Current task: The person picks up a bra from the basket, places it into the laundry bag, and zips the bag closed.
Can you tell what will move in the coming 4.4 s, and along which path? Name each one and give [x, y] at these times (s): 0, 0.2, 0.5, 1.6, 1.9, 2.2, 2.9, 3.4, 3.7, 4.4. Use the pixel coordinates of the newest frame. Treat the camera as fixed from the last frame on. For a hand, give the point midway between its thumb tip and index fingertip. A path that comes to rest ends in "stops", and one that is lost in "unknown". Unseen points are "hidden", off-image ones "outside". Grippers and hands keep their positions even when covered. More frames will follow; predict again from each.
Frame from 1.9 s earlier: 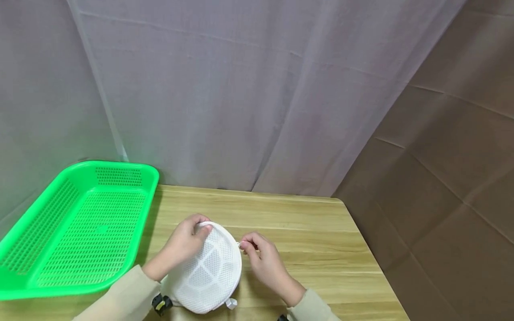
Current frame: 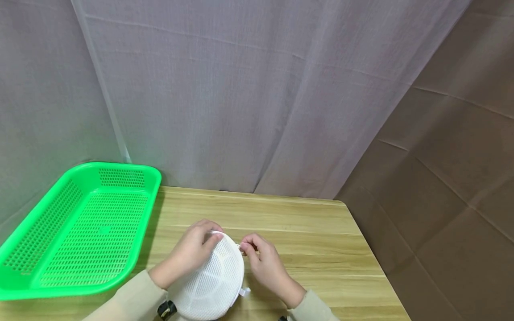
left hand: [231, 234] [228, 231] [225, 229] [229, 230] [235, 236] [233, 236] [226, 230] [224, 229] [222, 227] [217, 226]

